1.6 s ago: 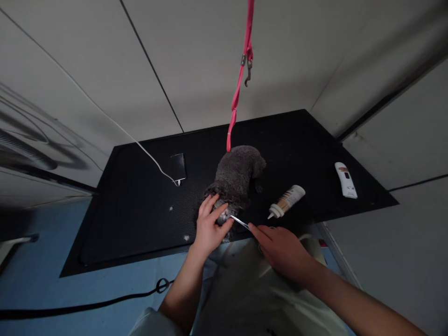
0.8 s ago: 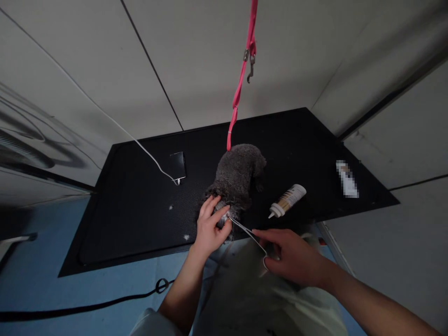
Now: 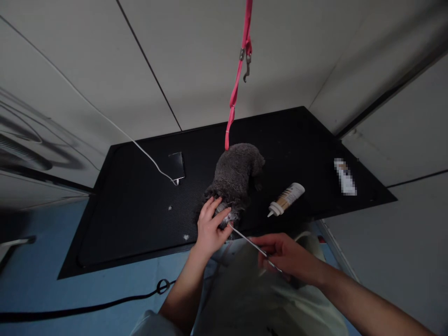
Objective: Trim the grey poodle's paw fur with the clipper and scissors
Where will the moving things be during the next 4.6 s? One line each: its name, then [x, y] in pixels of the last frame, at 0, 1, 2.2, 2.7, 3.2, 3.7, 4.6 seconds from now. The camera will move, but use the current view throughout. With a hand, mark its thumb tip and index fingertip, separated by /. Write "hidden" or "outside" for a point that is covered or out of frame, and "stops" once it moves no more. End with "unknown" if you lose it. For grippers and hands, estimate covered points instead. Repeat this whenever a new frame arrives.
silver metal scissors: [257, 247] [247, 243] [243, 231] [242, 233] [243, 232] [244, 232] [250, 239]
right hand: [262, 263]/[243, 244] [255, 264]/[242, 240] [257, 245]/[242, 225] [254, 253]/[240, 232] [260, 252]/[244, 229] [259, 249]/[242, 229] [258, 251]/[246, 237]

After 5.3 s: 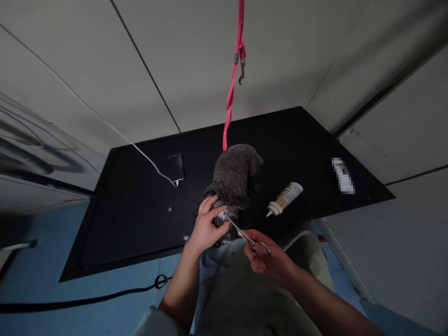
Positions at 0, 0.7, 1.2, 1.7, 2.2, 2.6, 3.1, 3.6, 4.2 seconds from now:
silver metal scissors: [246, 237] [246, 240] [245, 238] [248, 237] [249, 238] [247, 239] [248, 238] [248, 245] [246, 247]
right hand: [251, 247]/[242, 236] [252, 253]/[242, 238] [252, 251]/[241, 235] [256, 247]/[243, 235] [256, 248]/[243, 237] [252, 255]/[241, 236] [258, 248]/[243, 237] [254, 255]/[241, 241] [248, 257]/[239, 241]

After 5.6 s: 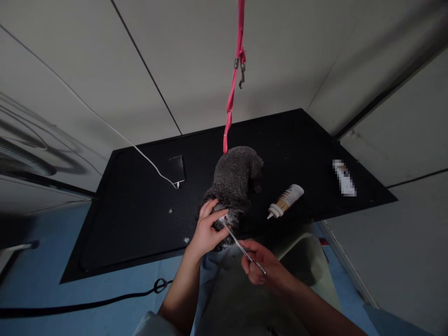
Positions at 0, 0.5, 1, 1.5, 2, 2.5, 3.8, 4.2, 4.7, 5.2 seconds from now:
silver metal scissors: [245, 252] [247, 255] [249, 250] [249, 249] [249, 254] [248, 247] [251, 244] [253, 247] stops
left hand: [225, 225]/[227, 211] [227, 227]/[229, 213] [228, 227]/[231, 214] [229, 227]/[232, 215] [230, 226]/[233, 215] [230, 226]/[233, 214] [230, 226]/[233, 214] [230, 225]/[233, 213] [233, 226]/[237, 215] [232, 226]/[236, 215]
right hand: [246, 259]/[237, 243] [246, 268]/[240, 248] [250, 264]/[243, 245] [251, 267]/[245, 246] [254, 279]/[246, 253] [251, 268]/[245, 246] [254, 253]/[247, 241] [256, 257]/[248, 245] [252, 258]/[244, 241] [258, 257]/[251, 247]

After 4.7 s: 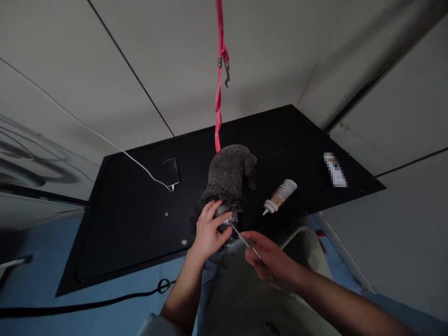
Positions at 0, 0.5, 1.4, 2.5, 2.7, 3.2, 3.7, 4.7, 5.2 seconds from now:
silver metal scissors: [247, 244] [250, 245] [250, 242] [244, 234] [263, 230] [238, 233] [240, 229] hidden hidden
left hand: [228, 225]/[231, 213] [227, 225]/[231, 214] [228, 228]/[232, 217] [221, 212]/[226, 212] [220, 213]/[227, 211] [201, 261]/[213, 254] [227, 212]/[221, 198] [222, 217]/[219, 201] [223, 218]/[220, 201]
right hand: [247, 254]/[239, 239] [252, 254]/[246, 244] [252, 249]/[246, 242] [250, 255]/[247, 241] [250, 225]/[253, 225] [223, 220]/[227, 212] [227, 228]/[227, 219] [222, 208]/[220, 211] [225, 212]/[221, 214]

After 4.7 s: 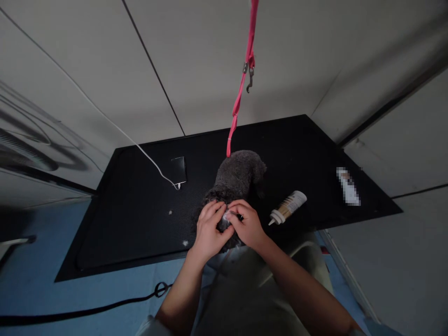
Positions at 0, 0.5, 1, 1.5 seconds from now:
right hand: [230, 213]/[228, 217] [232, 218]/[229, 220] [233, 220]/[232, 223] [232, 222]/[231, 224]

